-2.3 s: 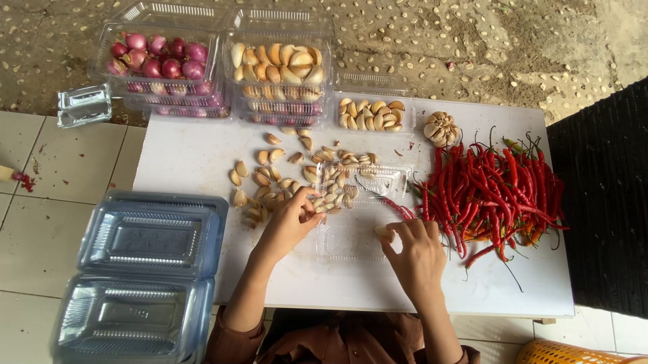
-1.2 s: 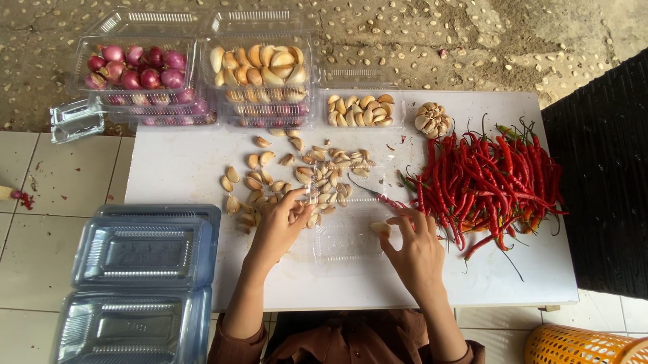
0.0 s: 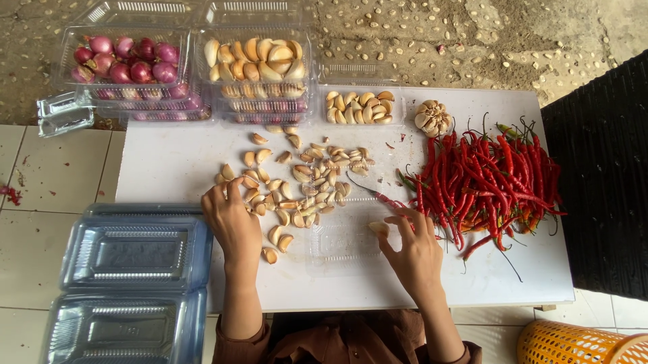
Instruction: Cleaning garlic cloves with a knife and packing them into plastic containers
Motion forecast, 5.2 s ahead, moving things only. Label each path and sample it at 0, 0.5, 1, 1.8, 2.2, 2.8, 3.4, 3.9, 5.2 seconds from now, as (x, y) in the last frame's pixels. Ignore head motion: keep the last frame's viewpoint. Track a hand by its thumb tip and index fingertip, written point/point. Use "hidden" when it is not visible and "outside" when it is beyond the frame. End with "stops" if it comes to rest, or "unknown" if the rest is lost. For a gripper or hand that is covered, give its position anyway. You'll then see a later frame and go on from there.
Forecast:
pale garlic clove: hidden hidden (252, 186) (278, 198) (327, 227) (343, 236) (348, 240) (345, 239) (381, 253)
left hand: (236, 203)/(240, 183) (246, 206)/(251, 181) (248, 203)/(252, 180) (286, 197)/(285, 184) (335, 232)/(334, 215) (348, 241)/(351, 225) (352, 249)/(355, 231) (349, 250)/(346, 231) (363, 280)/(370, 245)
right hand: (381, 234)/(388, 221) (382, 234)/(388, 221) (382, 232)/(387, 221) (385, 227)/(390, 218) (349, 241)/(354, 230) (349, 238)/(351, 238) (354, 241)/(357, 239) (342, 250)/(349, 234) (382, 258)/(381, 249)

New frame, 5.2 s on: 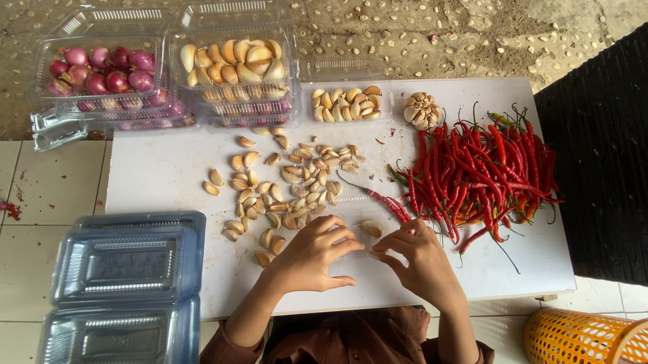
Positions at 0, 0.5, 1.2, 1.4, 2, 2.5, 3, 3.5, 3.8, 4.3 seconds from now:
cream garlic clove: hidden hidden hidden hidden hidden hidden (281, 213) (305, 210) (338, 229) (351, 236)
left hand: (356, 282)/(361, 245) (357, 282)/(364, 248) (361, 289)/(378, 248) (360, 288)/(376, 249) (361, 288)/(375, 251) (287, 203)/(293, 198) (283, 211)/(287, 200) (308, 215)/(301, 206) (341, 236)/(333, 226) (352, 242)/(343, 238)
right hand: (375, 257)/(374, 249) (377, 255)/(373, 247) (376, 232)/(384, 218) (376, 231)/(384, 220) (375, 229)/(383, 220) (382, 231)/(384, 222) (382, 232)/(383, 223) (388, 224)/(384, 217) (355, 247)/(361, 228) (355, 241)/(359, 230)

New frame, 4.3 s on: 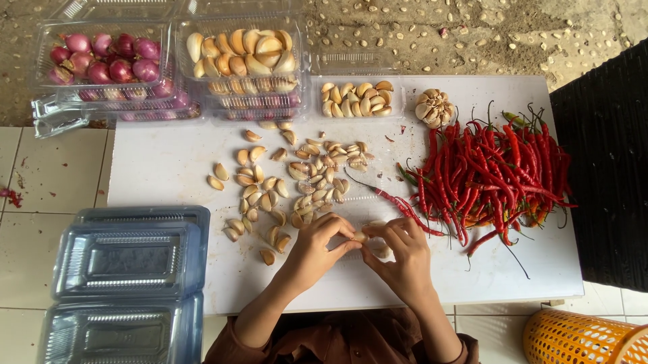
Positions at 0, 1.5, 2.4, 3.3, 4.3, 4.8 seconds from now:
cream garlic clove: (359, 237) (371, 237) (376, 241) (378, 241) stops
left hand: (360, 243)/(351, 238) (361, 250)/(361, 244) (363, 254)/(364, 250) (361, 259)/(372, 247) stops
right hand: (363, 242)/(367, 231) (392, 234)/(391, 223) (389, 249)/(393, 222) (389, 254)/(392, 244) (385, 253)/(387, 224) (384, 252)/(383, 224)

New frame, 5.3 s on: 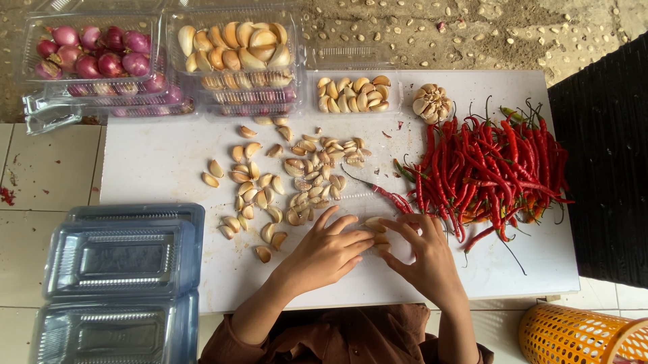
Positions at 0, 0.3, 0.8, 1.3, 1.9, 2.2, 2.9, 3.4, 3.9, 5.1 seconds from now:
tan garlic clove: (293, 216) (293, 216) (293, 216) (293, 216) (294, 216) (289, 214) (330, 228) (367, 236) (378, 236) (381, 238)
left hand: (359, 257)/(371, 242) (360, 253)/(371, 240) (361, 254)/(370, 244) (325, 217)/(330, 207) (286, 224)/(295, 210) (288, 222)/(290, 213) (328, 235)/(327, 222) (357, 235)/(367, 227) (346, 222)/(356, 230) (351, 219)/(355, 235)
right hand: (382, 252)/(382, 220) (383, 253)/(383, 221) (384, 252)/(383, 221) (382, 245)/(388, 214) (380, 243)/(386, 214) (381, 244)/(388, 214) (377, 238)/(382, 223) (364, 243)/(374, 230) (381, 235)/(387, 220) (379, 239)/(381, 221)

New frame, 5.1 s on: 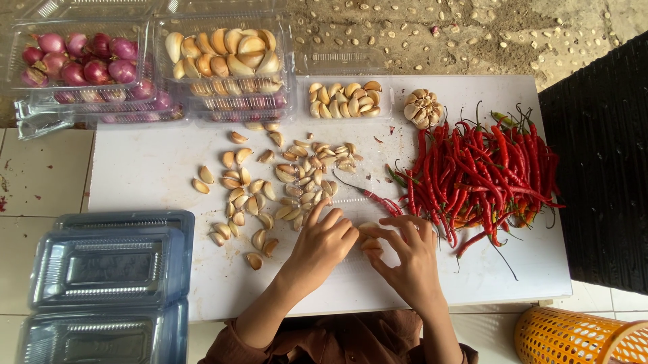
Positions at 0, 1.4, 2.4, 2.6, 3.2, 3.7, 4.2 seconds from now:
ivory garlic clove: (256, 186) hidden (264, 188) (313, 216) (344, 242) (351, 251) (351, 253)
left hand: (340, 226)/(345, 242) (267, 197)/(263, 181) (262, 192)/(264, 183) (317, 222)/(314, 210) (352, 251)/(347, 239) (346, 250)/(351, 250) (345, 252)/(347, 251)
right hand: (369, 246)/(371, 228) (355, 247)/(355, 233) (378, 240)/(378, 228) (371, 244)/(375, 228) (347, 256)/(352, 242) (359, 252)/(362, 241) (369, 248)/(369, 236)

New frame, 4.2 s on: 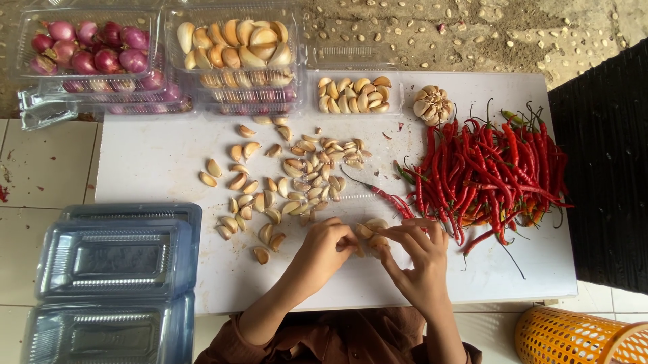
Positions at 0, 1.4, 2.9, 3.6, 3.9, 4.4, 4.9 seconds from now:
right hand: (379, 244)/(379, 233) (357, 253)/(359, 253) (384, 241)/(385, 234) (382, 243)/(384, 232) (377, 249)/(377, 240) stops

